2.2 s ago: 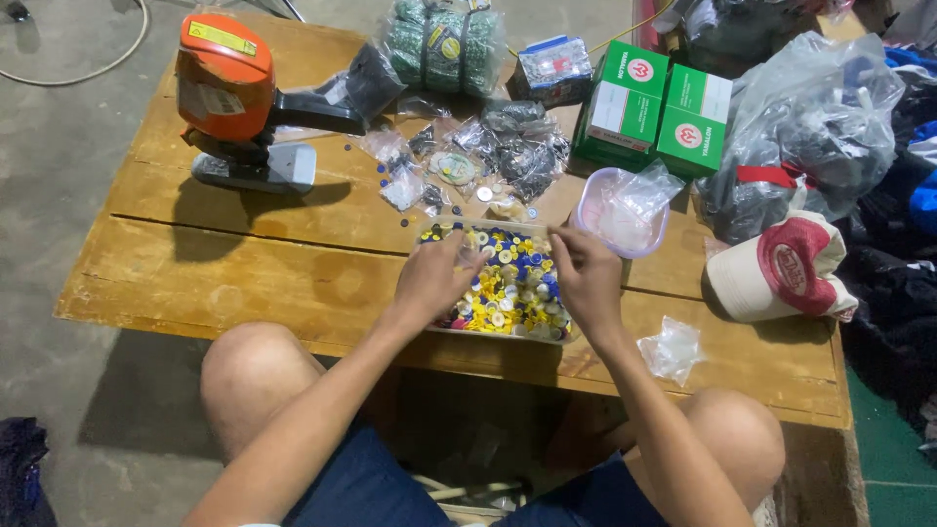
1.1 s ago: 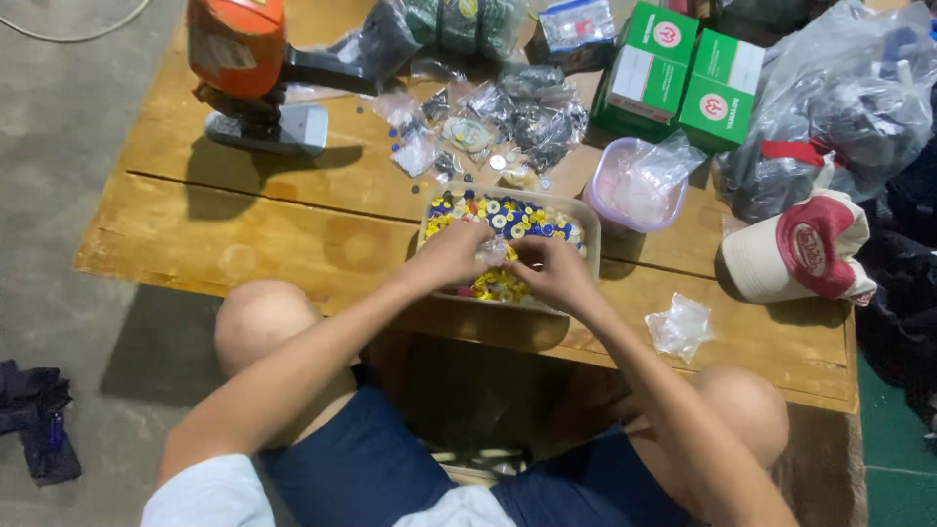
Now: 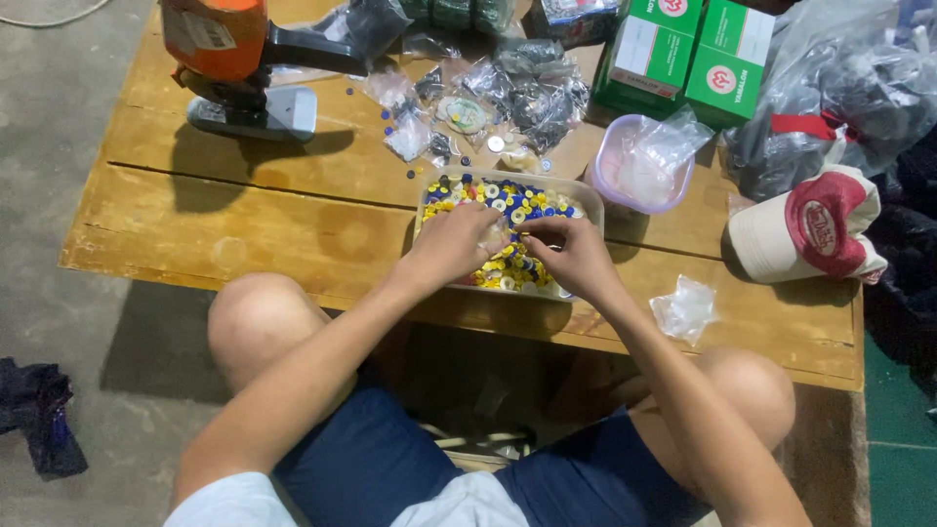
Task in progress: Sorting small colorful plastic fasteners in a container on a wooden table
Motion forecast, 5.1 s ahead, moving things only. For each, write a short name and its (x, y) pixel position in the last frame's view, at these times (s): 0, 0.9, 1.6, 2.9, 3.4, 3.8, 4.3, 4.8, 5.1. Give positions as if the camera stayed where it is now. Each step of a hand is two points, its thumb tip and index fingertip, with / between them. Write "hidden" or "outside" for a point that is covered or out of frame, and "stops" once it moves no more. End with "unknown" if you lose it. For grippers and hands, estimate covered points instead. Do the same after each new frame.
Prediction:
small clear plastic bag: (493, 236) (490, 218) (496, 229) (509, 234) (510, 245) (482, 204) (487, 254) (487, 242) (485, 223)
left hand: (499, 248)/(501, 223) (513, 226)/(512, 213) (507, 241)/(498, 229) (517, 257)/(510, 241) (525, 265)/(521, 255) (521, 202)/(511, 209) (490, 262)/(490, 249) (493, 251)/(500, 241) (498, 236)/(500, 225)
right hand: (525, 240)/(517, 222) (522, 229)/(516, 208) (524, 220)/(523, 206) (526, 231)/(520, 205) (516, 232)/(507, 212) (554, 214)/(547, 192) (508, 272)/(500, 249) (505, 255)/(501, 245) (517, 239)/(509, 225)

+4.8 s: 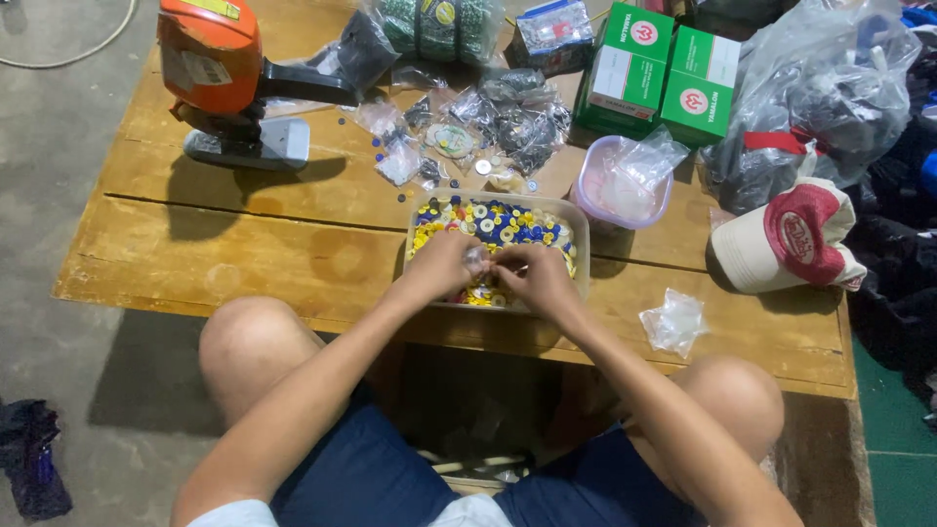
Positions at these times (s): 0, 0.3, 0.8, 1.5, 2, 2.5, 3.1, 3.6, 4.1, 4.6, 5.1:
small clear plastic bag: (476, 261) (472, 242) (484, 267) (479, 267) (466, 234) (466, 233) (476, 245) stops
left hand: (481, 269)/(488, 259) (486, 254)/(487, 243) (489, 276)/(495, 256) (486, 275)/(490, 258) (490, 250)/(490, 241) (498, 244)/(494, 235) (499, 247)/(503, 235) (497, 243)/(505, 225) (494, 253)/(505, 239) (496, 249)/(499, 243) (495, 243)/(503, 236)
right hand: (494, 273)/(489, 263) (504, 257)/(496, 243) (515, 254)/(509, 239) (504, 284)/(493, 271) (502, 253)/(501, 243) (496, 249)/(495, 239) (504, 247)/(499, 237) (522, 254)/(504, 232) (510, 259)/(497, 234) (506, 243)/(497, 227) (510, 243)/(500, 229)

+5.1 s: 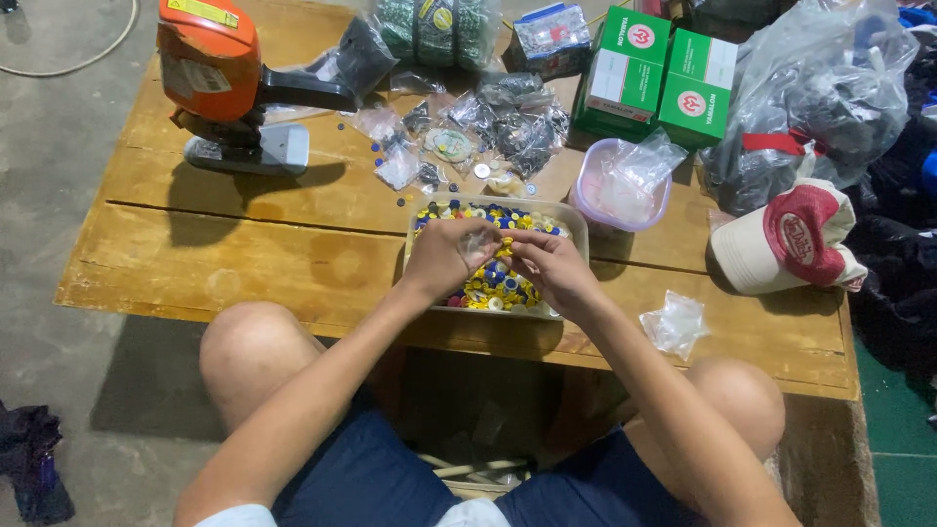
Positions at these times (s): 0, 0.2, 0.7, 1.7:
small clear plastic bag: (477, 246) (469, 236) (479, 251) (493, 260)
left hand: (494, 247)/(501, 240) (497, 235)/(505, 224) (488, 257)/(487, 253) (505, 280)/(502, 254)

